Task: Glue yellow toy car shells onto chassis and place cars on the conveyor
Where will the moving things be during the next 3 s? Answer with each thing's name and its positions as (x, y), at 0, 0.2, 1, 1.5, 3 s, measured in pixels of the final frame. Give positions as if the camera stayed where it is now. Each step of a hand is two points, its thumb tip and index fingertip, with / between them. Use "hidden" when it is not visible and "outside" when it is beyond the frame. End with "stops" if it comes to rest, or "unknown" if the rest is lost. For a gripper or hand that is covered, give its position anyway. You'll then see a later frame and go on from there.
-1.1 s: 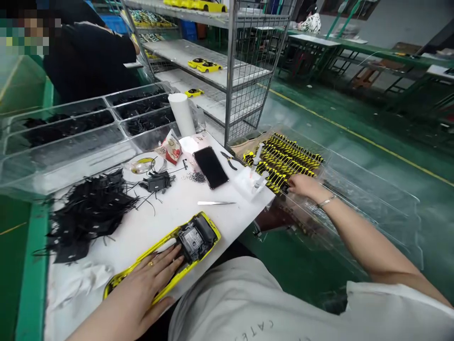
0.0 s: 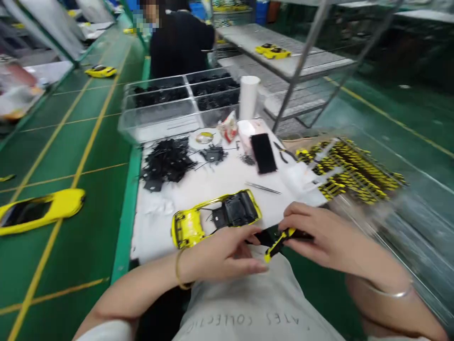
yellow toy car shell: (216, 217) (216, 217) (220, 216) (220, 214) (223, 227)
yellow and black bumper piece: (282, 242) (219, 232) (177, 232) (179, 232) (223, 260)
left hand: (261, 270)/(262, 240) (222, 230)/(227, 241) (171, 221)/(178, 230) (170, 224)/(181, 233) (209, 250)/(214, 251)
right hand: (287, 238)/(278, 234) (227, 235)/(216, 218) (192, 228)/(184, 223) (191, 236)/(183, 225) (232, 245)/(233, 258)

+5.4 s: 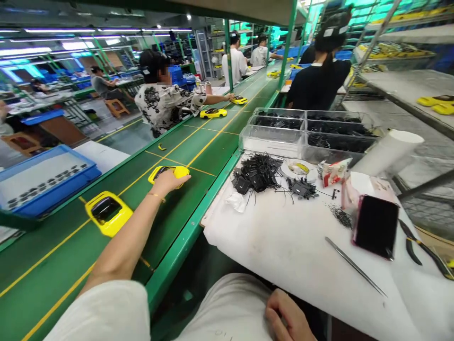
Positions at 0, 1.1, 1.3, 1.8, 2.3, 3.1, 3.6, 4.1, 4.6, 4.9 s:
yellow toy car shell: (169, 174) (285, 257) (287, 255) (287, 256) (282, 255) (281, 252) (281, 253) (285, 260) (287, 259) (288, 255)
glue syringe with orange tip: outside outside outside outside outside (354, 242) (327, 281) outside outside outside
metal tweezers: (355, 265) (355, 265) (355, 265) (355, 265) (355, 265) (355, 265) (355, 265) (355, 265) (347, 259) (378, 260)
left hand: (192, 176)/(179, 176) (302, 201)/(297, 212) (295, 195)/(293, 207) (300, 204)/(296, 212) (300, 202)/(292, 210) (301, 202)/(292, 210) (300, 202)/(290, 210) (297, 204)/(291, 212) stops
right hand: (269, 306)/(270, 320) outside outside outside unknown

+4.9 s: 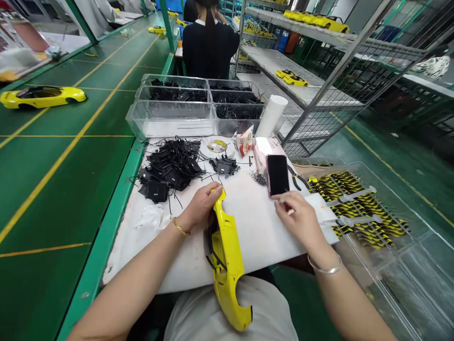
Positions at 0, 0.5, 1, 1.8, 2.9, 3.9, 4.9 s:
yellow toy car shell: (226, 258) (225, 246) (225, 242) (225, 242) (224, 241) (221, 253) (218, 252)
metal tweezers: (285, 203) (285, 183) (284, 179) (284, 179) (284, 179) (281, 196) (259, 199)
right hand: (277, 202)/(272, 199) (265, 183)/(266, 182) (265, 180)/(269, 180) (264, 179)/(270, 179) (265, 179)/(269, 180) (250, 197)/(255, 192) (231, 198)/(237, 196)

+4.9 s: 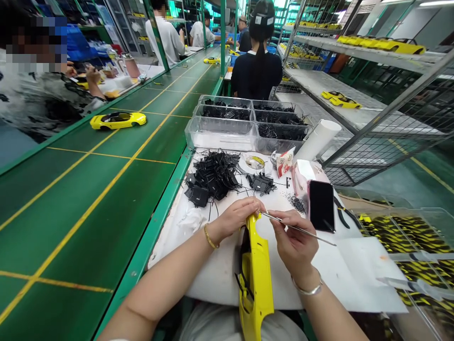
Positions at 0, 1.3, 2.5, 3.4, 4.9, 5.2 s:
yellow toy car shell: (255, 277) (256, 278) (266, 290) (266, 290) (247, 264) (252, 261)
clear glue syringe: (426, 289) (426, 289) (426, 289) (426, 289) (452, 301) outside
metal tweezers: (298, 228) (299, 225) (319, 293) (300, 248) (326, 271) (326, 271)
left hand: (264, 202)/(264, 212) (261, 202)/(264, 213) (274, 258)/(269, 239) (273, 265)/(272, 240) (291, 256)/(296, 236) (207, 255)/(204, 219)
right hand: (273, 222)/(282, 222) (276, 220)/(286, 221) (286, 272)/(299, 281) (281, 250)/(282, 247) (447, 287)/(405, 278) (421, 298)/(434, 281)

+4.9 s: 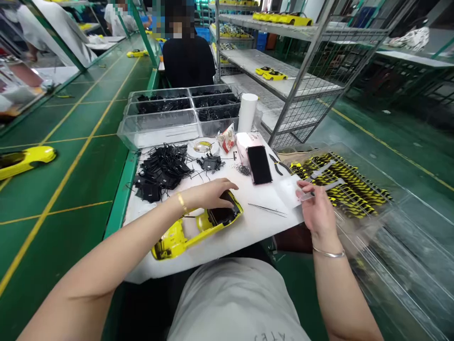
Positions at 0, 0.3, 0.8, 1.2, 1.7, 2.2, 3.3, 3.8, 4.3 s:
yellow toy car shell: (199, 225) (192, 219) (185, 225) (181, 225) (183, 226) (184, 225) (195, 227) stops
clear glue syringe: (321, 189) (275, 191) (152, 219) (134, 224) (136, 229) (140, 230) hidden (310, 173) (310, 173)
black plastic part with thin prongs: hidden hidden hidden hidden hidden hidden hidden (150, 191) (137, 188)
left hand: (233, 206)/(238, 191) (160, 232)/(153, 206) (178, 268)/(167, 212) (178, 265)/(168, 213) (179, 264)/(168, 213) (179, 261)/(168, 213) (155, 246)/(156, 212) (150, 188)/(147, 184) (135, 164)/(137, 166)
right hand: (319, 183)/(305, 189) (293, 193)/(297, 179) (206, 201)/(201, 217) (202, 204)/(198, 215) (208, 203)/(204, 216) (207, 209)/(204, 222) unknown

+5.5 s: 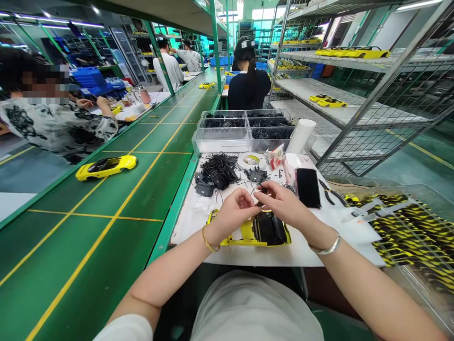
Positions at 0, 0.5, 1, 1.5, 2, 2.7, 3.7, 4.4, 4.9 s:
yellow toy car shell: (250, 229) (250, 229) (250, 229) (249, 227) (249, 226) (250, 228) (238, 230) (250, 232) (250, 232)
yellow and black bumper piece: hidden hidden hidden hidden hidden hidden (412, 263) (338, 287) (212, 252)
black plastic part with thin prongs: (255, 200) (265, 211) (273, 227) (250, 225) (249, 225) (249, 225) (239, 227) (260, 230) hidden
left hand: (263, 208)/(251, 203) (253, 224)/(255, 206) (254, 239)/(268, 234) (242, 232)/(246, 233) (245, 230)/(246, 238) (246, 233)/(248, 231) (242, 252)/(255, 244) (309, 313)/(312, 264) (211, 268)/(221, 258)
right hand: (255, 193)/(257, 189) (262, 202)/(254, 203) (261, 208)/(257, 223) (285, 225)/(282, 213) (283, 226)/(279, 217) (282, 229)/(279, 216) (427, 270)/(420, 267) (361, 282)/(337, 270) (226, 259)/(211, 242)

